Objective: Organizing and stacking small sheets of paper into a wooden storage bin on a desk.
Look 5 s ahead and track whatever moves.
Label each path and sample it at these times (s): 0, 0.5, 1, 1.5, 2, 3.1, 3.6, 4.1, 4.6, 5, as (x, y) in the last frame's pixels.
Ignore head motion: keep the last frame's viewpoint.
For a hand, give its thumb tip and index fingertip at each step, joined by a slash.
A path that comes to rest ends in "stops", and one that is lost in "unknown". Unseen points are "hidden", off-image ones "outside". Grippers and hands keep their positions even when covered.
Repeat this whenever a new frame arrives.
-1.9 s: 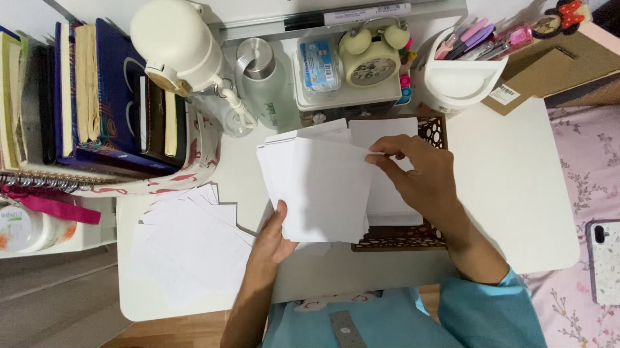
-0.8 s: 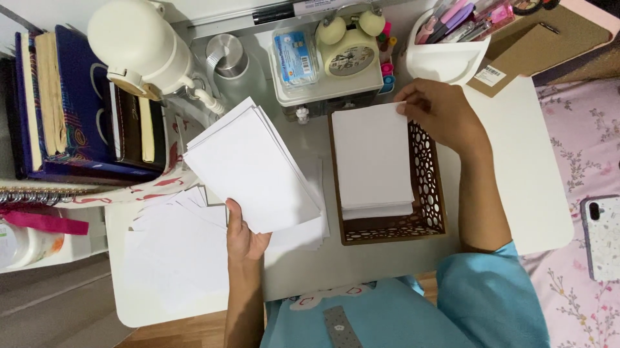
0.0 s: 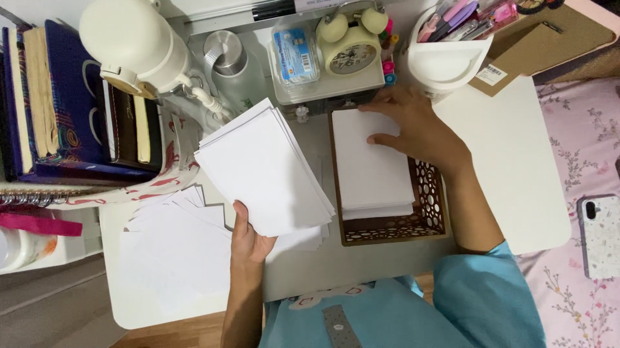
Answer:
stack of white paper sheets: (265, 170) (268, 171) (269, 173) (279, 174) (280, 172) (277, 167) (283, 163) (255, 163) (247, 163) (264, 163)
white paper sheet: hidden hidden hidden hidden (282, 174) (281, 170) (285, 171) (376, 157) (370, 156) (368, 158)
left hand: (235, 203)/(267, 186) (239, 204)/(270, 188) (240, 207)/(271, 192) (246, 203)/(276, 191) (252, 209)/(281, 187) (254, 206)/(288, 185) (258, 205)/(295, 188) (238, 209)/(269, 178) (228, 209)/(253, 184) (244, 206)/(271, 183)
right hand: (370, 142)/(362, 110) (367, 147)/(358, 113) (354, 156)/(341, 123) (357, 157)/(345, 124) (344, 176)/(331, 154) (344, 195)/(337, 167) (353, 190)/(346, 177) (402, 174)/(407, 161) (392, 171)/(405, 145) (385, 175)/(404, 146)

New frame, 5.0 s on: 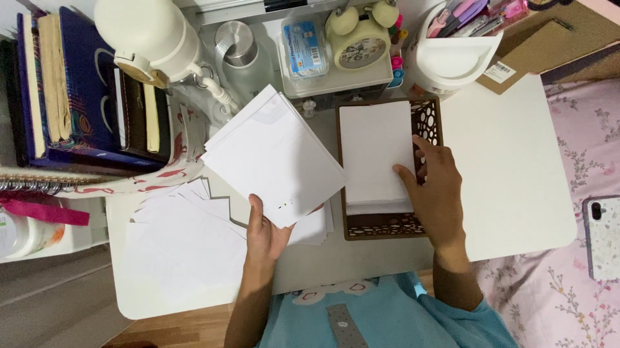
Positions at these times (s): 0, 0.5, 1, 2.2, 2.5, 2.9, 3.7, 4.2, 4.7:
stack of white paper sheets: (273, 157) (293, 159) (290, 156) (256, 156) (260, 156) (262, 156) (273, 158) (276, 154) (282, 155)
white paper sheet with small ink dots: (274, 160) (294, 162) (293, 159) (377, 150) stops
left hand: (253, 198)/(279, 177) (266, 197)/(292, 177) (266, 196)/(296, 178) (236, 200)/(258, 170) (241, 200)/(267, 172) (242, 198)/(269, 170) (253, 198)/(279, 175) (260, 199)/(285, 177) (278, 199)/(286, 176)
right hand: (394, 169)/(414, 140) (370, 185)/(365, 161) (369, 186)/(368, 171) (410, 186)/(410, 173) (407, 187)/(409, 172) (397, 160)/(397, 135) (347, 193)/(345, 121) (352, 196)/(351, 172) (351, 201)/(360, 176)

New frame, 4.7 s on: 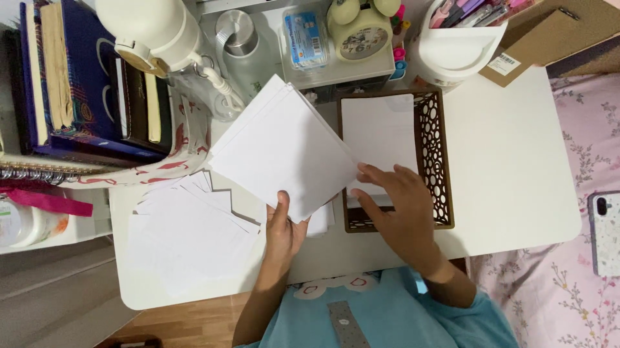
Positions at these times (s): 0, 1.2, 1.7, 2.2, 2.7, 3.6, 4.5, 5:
stack of white paper sheets: (284, 150) (275, 152) (265, 151) (269, 151) (275, 151) (287, 147) (252, 148) (262, 149)
white paper sheet: (286, 153) (368, 143) (381, 146) (380, 146) (380, 146) (380, 146) hidden hidden
white paper sheet: hidden hidden hidden hidden hidden (295, 159) (382, 144) (383, 142)
left hand: (280, 194)/(288, 171) (280, 196)/(295, 176) (264, 197)/(271, 175) (264, 194)/(273, 170) (272, 195)/(278, 172) (293, 191)/(293, 174) (263, 192)/(261, 172) (270, 191)/(267, 171)
right hand: (353, 196)/(362, 171) (396, 180)/(410, 164) (407, 177)/(421, 152) (409, 174)/(427, 150) (370, 176)/(366, 142) (357, 193)/(364, 171) (418, 177)/(429, 171) (419, 177)/(431, 168)

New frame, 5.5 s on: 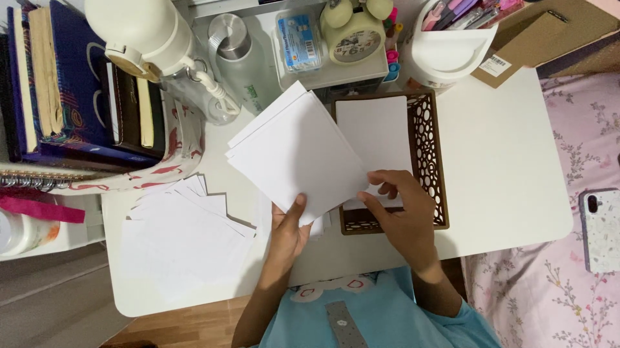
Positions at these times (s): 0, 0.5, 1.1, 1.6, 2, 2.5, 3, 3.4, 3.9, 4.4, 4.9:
stack of white paper sheets: (296, 155) (301, 153) (294, 149) (288, 149) (282, 149) (274, 147) (267, 146) (262, 148) (271, 154) (254, 156) (261, 155)
white paper sheet: (298, 159) (303, 157) (298, 160) (301, 162) (307, 159) (310, 157) (317, 159) (315, 158) (338, 151) (380, 144) (375, 147)
left hand: (302, 196)/(298, 176) (310, 196)/(300, 176) (309, 196)/(298, 175) (291, 196)/(296, 178) (274, 194)/(302, 176) (279, 195)/(291, 177) (291, 197)/(296, 182) (290, 198)/(294, 181) (283, 195)/(284, 176) (270, 196)/(252, 177) (277, 196)/(262, 175)
right hand: (361, 195)/(372, 176) (356, 192)/(367, 169) (353, 196)/(366, 179) (364, 185)/(373, 173) (367, 185)/(372, 172) (368, 182)/(370, 169) (354, 190)/(362, 168) (353, 189)/(364, 171) (386, 184)/(398, 166) (416, 178)/(431, 160) (406, 180)/(421, 164)

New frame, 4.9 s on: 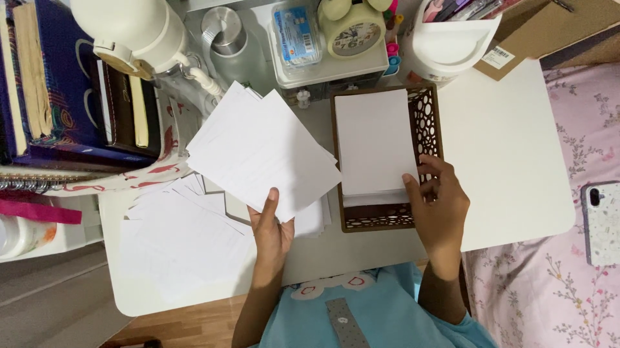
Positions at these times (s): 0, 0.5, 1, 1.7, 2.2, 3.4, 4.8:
stack of white paper sheets: (260, 152) (287, 148) (274, 144) (252, 154) (265, 151) (274, 150) (285, 143)
white paper sheet: (267, 157) (305, 158) (320, 160) (376, 140) stops
white paper sheet: hidden hidden hidden hidden hidden (276, 154) (298, 166)
left hand: (275, 193)/(260, 172) (310, 198)/(296, 176) (312, 196)/(295, 173) (280, 197)/(259, 189) (289, 195)/(272, 184) (295, 194)/(277, 180) (315, 200)/(298, 182)
right hand: (406, 177)/(422, 161) (369, 190)/(381, 167) (367, 194)/(378, 171) (405, 172)/(421, 152) (410, 172)/(427, 153) (342, 153)/(340, 103) (364, 201)/(371, 178)

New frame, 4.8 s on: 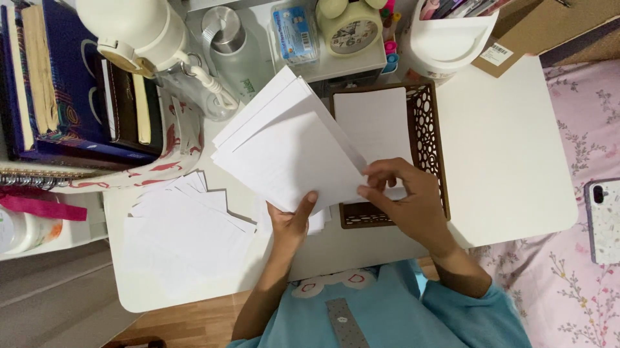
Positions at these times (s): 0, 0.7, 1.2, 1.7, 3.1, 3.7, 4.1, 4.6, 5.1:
stack of white paper sheets: (283, 138) (249, 144) (256, 145) (262, 147) (287, 145) (250, 149) (255, 150) (266, 149) (281, 145)
white paper sheet: (295, 159) (377, 135) (373, 138) (372, 134) (372, 134) hidden hidden hidden hidden
white paper sheet: hidden hidden hidden (264, 150) (309, 161) (375, 130) stops
left hand: (313, 194)/(297, 177) (279, 189)/(251, 174) (284, 189)/(258, 174) (289, 192)/(267, 177) (300, 193)/(299, 188) (263, 195)/(255, 177) (266, 194)/(259, 177) (277, 193)/(270, 177) (293, 189)/(287, 177)
right hand: (361, 194)/(367, 171) (413, 169)/(431, 150) (404, 169)/(422, 147) (375, 177)/(373, 164) (355, 183)/(369, 159) (401, 157)/(418, 143) (398, 158)/(414, 143) (400, 161)/(416, 146) (361, 183)/(369, 166)

